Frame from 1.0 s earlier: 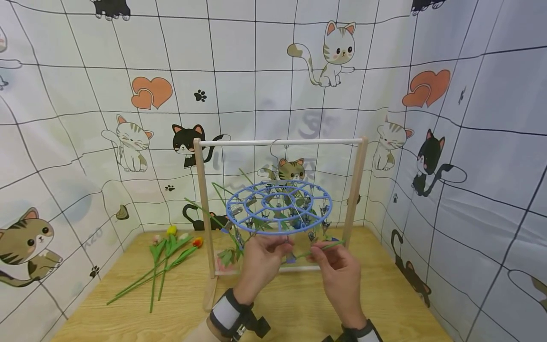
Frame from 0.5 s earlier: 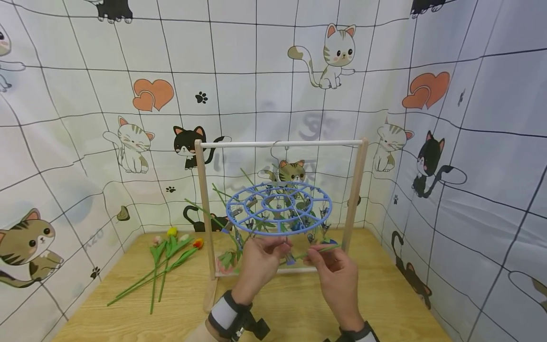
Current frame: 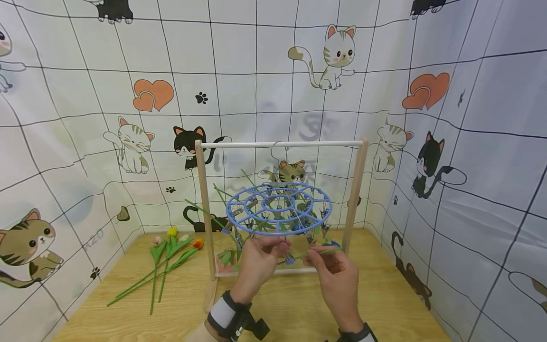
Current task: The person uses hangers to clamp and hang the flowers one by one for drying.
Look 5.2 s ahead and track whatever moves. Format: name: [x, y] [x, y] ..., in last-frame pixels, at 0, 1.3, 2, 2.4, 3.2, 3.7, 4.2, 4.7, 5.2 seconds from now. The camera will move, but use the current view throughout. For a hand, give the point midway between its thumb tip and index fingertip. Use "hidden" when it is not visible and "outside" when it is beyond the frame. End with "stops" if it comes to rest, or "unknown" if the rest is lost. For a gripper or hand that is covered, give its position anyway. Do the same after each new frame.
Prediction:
light blue tulip: [301, 257] [278, 269] stops
pink tulip: [156, 268] [156, 268] [156, 268] [156, 268] [156, 268] [156, 268] [158, 265] [163, 266] [182, 267]
left hand: [292, 243] [282, 242] [255, 255] [214, 255] [161, 278] [160, 280] [161, 281] [168, 275] [197, 270]
right hand: [316, 253] [317, 260] [316, 271] [312, 281] [278, 299] [266, 307] [261, 307] [260, 308] [250, 306]

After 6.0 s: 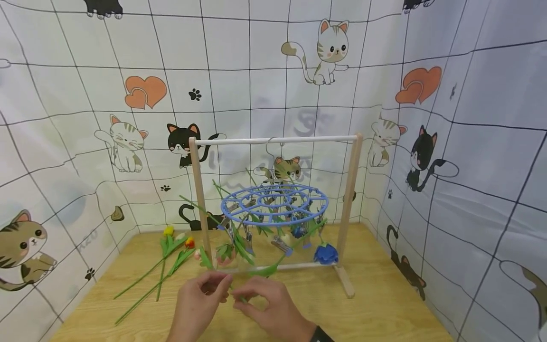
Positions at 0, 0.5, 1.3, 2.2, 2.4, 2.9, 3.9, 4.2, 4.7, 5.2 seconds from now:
pink tulip: [224, 284] [240, 274] [269, 269] [297, 263] [304, 260] [311, 255] [298, 258] [297, 258] [288, 257] [285, 255]
left hand: [235, 278] [237, 275] [256, 278] [293, 252] [295, 237] [283, 231] [251, 227] [244, 240] [267, 245] [273, 236]
right hand: [237, 300] [256, 278] [273, 270] [309, 253] [314, 250] [320, 247] [307, 254] [305, 255] [297, 251] [295, 249]

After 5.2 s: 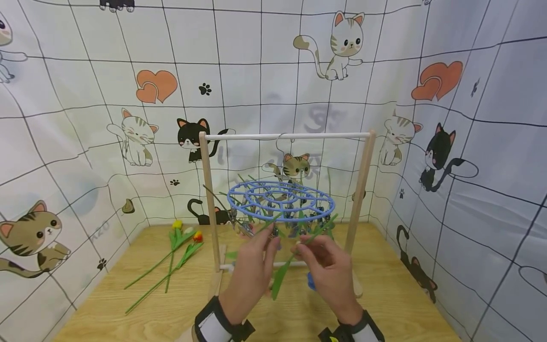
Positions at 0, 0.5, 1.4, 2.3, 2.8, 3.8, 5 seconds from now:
pink tulip: [295, 254] [294, 252] [288, 250] [288, 247] [288, 248] [265, 238] [265, 238]
left hand: [281, 233] [283, 233] [274, 238] [277, 239] [279, 238] [260, 234] [202, 253]
right hand: [304, 248] [303, 249] [304, 248] [300, 248] [301, 248] [302, 258] [292, 273]

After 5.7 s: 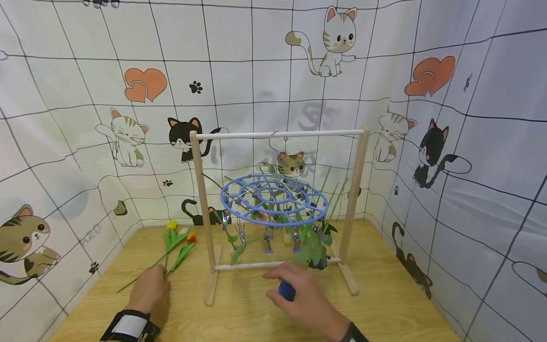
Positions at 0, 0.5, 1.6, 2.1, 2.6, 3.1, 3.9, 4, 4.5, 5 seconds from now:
red-orange tulip: [167, 276] [171, 279] [203, 275] [214, 271] [230, 269] [237, 271] [257, 268] [257, 268] [267, 273] [279, 280]
left hand: [169, 279] [169, 285] [207, 271] [220, 267] [232, 266] [241, 267] [245, 275] [243, 273] [253, 277] [272, 284]
right hand: [268, 285] [259, 293] [243, 296] [245, 292] [247, 289] [254, 278] [275, 264] [279, 263] [291, 261] [296, 270]

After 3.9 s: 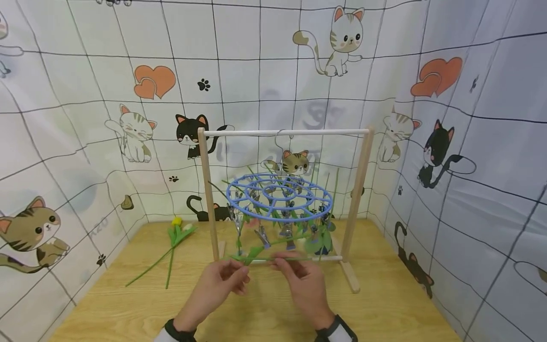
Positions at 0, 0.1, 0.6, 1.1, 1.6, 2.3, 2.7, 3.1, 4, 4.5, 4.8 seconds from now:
red-orange tulip: [267, 260] [267, 261] [278, 264] [286, 268] [297, 264] [298, 263] [296, 262] [292, 259] [291, 256] stops
left hand: [251, 270] [248, 268] [258, 272] [276, 279] [296, 262] [293, 251] [288, 238] [285, 232] [284, 236] stops
right hand: [280, 259] [284, 259] [296, 257] [301, 266] [313, 263] [313, 258] [309, 255] [306, 254] [305, 251] stops

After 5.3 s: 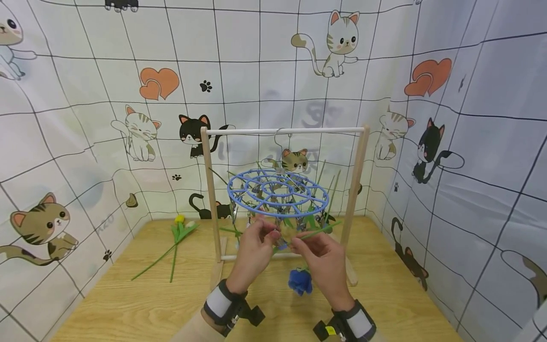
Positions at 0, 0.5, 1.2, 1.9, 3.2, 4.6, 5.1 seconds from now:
right hand: [300, 241] [300, 241] [304, 242] [309, 247] [296, 269] [266, 287] [263, 287]

